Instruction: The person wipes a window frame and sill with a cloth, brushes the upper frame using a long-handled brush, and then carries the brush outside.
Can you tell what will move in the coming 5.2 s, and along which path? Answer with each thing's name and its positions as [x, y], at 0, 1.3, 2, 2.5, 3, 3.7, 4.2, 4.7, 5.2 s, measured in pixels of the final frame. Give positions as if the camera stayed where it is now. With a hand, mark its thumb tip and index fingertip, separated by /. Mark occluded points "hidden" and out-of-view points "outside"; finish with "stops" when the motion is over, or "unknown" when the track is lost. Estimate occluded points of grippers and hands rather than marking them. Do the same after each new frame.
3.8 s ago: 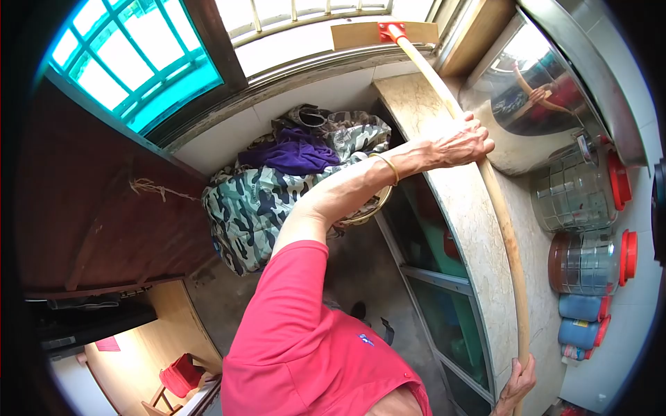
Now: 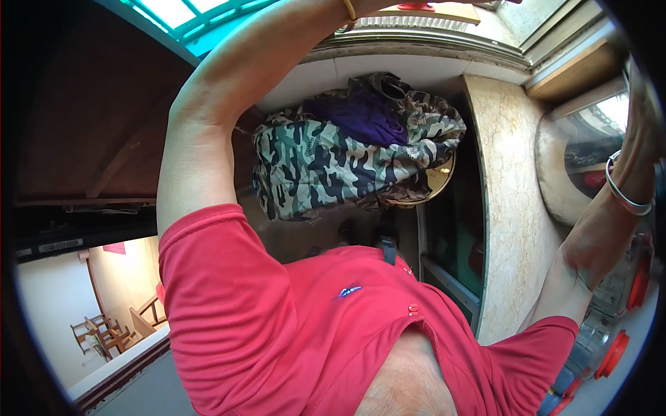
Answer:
long-handled wooden brush: hidden [616, 69] [600, 125] [554, 143] [582, 134] [582, 132] [455, 117] [481, 134] [415, 120]

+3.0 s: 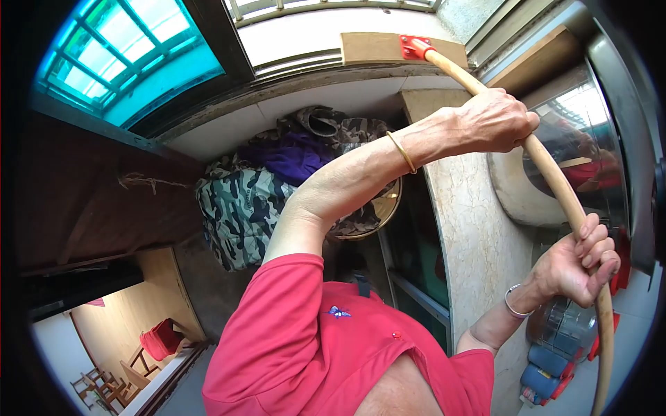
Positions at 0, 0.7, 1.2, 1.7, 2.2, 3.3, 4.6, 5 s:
long-handled wooden brush: [539, 154] [538, 172] [356, 203] [377, 242] [297, 234] [435, 311] [339, 327] [349, 294]
left hand: [517, 136]/[513, 128] [508, 147]/[481, 133] [364, 160]/[350, 156] [364, 178]/[330, 178] [338, 158]/[313, 163] [461, 249]/[435, 241] [340, 278]/[319, 283] [347, 237]/[331, 240]
right hand: [616, 256]/[591, 273] [630, 320]/[601, 328] outside/[452, 397] outside outside outside outside/[416, 415] [382, 376]/[396, 373]

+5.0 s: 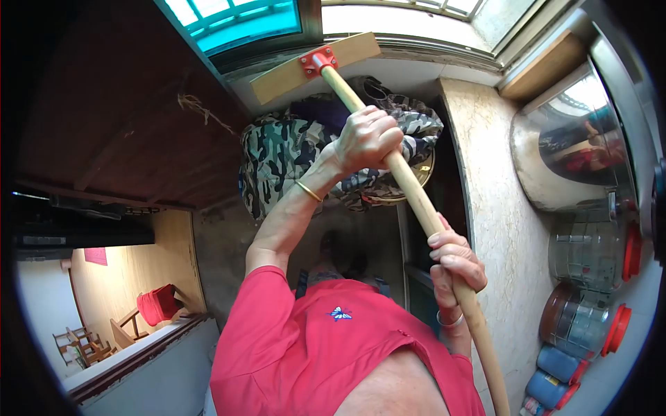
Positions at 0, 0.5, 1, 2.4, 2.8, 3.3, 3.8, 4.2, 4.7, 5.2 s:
long-handled wooden brush: [406, 179] [495, 160] [460, 90] [544, 107] [519, 91] [507, 79] [515, 68] [477, 72] [521, 79] [484, 124]
left hand: [402, 146]/[390, 143] [492, 138]/[485, 130] [450, 78]/[448, 70] [533, 100]/[525, 92] [501, 81]/[498, 76] [497, 74]/[493, 68] [491, 59]/[488, 52] [464, 67]/[462, 58] [503, 69]/[498, 62] [471, 112]/[462, 101]
right hand: [435, 270]/[451, 262] [503, 281]/[519, 283] [500, 157]/[511, 148] [594, 218]/[613, 193] [579, 173]/[590, 145] [557, 145]/[563, 122] [589, 159]/[604, 132] [517, 127]/[529, 112] [582, 178]/[599, 155] [553, 231]/[570, 219]

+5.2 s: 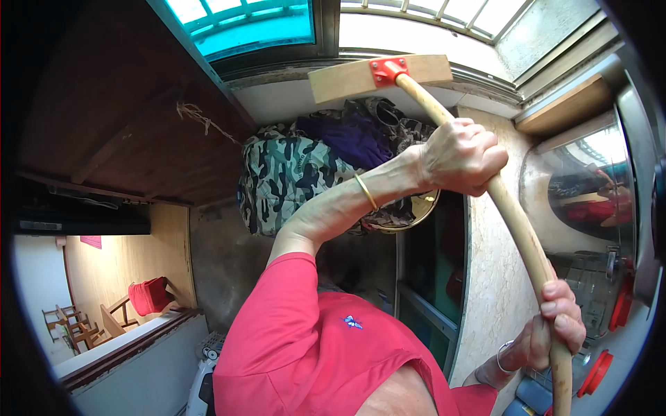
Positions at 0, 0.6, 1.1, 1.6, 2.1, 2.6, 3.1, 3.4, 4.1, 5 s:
long-handled wooden brush: [504, 200] [409, 187] [487, 181] [464, 266] [482, 187] [497, 149] [517, 140] [543, 150] [559, 200] [541, 185]
left hand: [491, 174]/[484, 163] [403, 136]/[391, 146] [470, 153]/[463, 147] [456, 229]/[444, 225] [479, 165]/[468, 154] [489, 131]/[484, 121] [506, 121]/[501, 115] [531, 135]/[530, 129] [539, 169]/[539, 164] [512, 148]/[516, 145]
right hand: [543, 324]/[561, 321] [469, 323]/[483, 323] [538, 297]/[560, 285] [499, 377]/[513, 380] [500, 310]/[520, 302] [529, 269]/[546, 269] [561, 240]/[574, 222] [571, 241]/[585, 222] [584, 311]/[610, 295] [570, 293]/[596, 284]

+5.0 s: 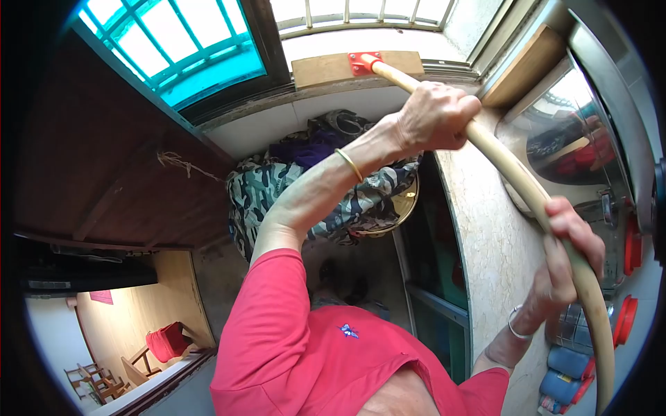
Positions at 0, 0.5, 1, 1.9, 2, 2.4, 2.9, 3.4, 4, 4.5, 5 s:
long-handled wooden brush: [489, 146] [470, 174] [349, 227] [233, 131] [229, 133] [223, 146] [228, 155] [227, 128] [197, 142] [286, 49] [457, 15]
left hand: [458, 121]/[460, 116] [451, 151]/[453, 142] [344, 189]/[330, 203] [180, 123]/[175, 148] [178, 126]/[174, 151] [169, 134]/[168, 161] [162, 128]/[162, 156] [182, 96]/[181, 109] [251, 132]/[248, 136] [301, 81]/[298, 93] [440, 37]/[434, 34]
right hand: [551, 244]/[576, 225] [514, 263]/[533, 259] [469, 306]/[499, 286] [413, 53]/[414, 49] [410, 53]/[411, 48] [409, 54]/[409, 51] [413, 53]/[413, 50] [415, 53]/[414, 50] [413, 58]/[415, 46] outside unknown

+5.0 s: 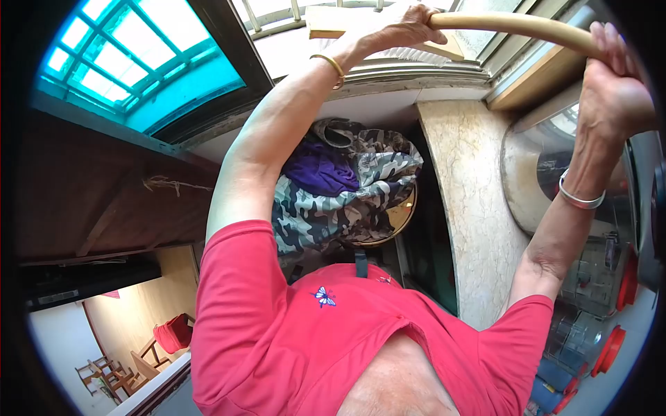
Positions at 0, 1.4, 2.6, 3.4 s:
long-handled wooden brush: [473, 21] [341, 39] [484, 48] [413, 144]
left hand: [448, 37]/[441, 34] [296, 76]/[287, 75] [418, 354]/[438, 342] [316, 353]/[314, 346]

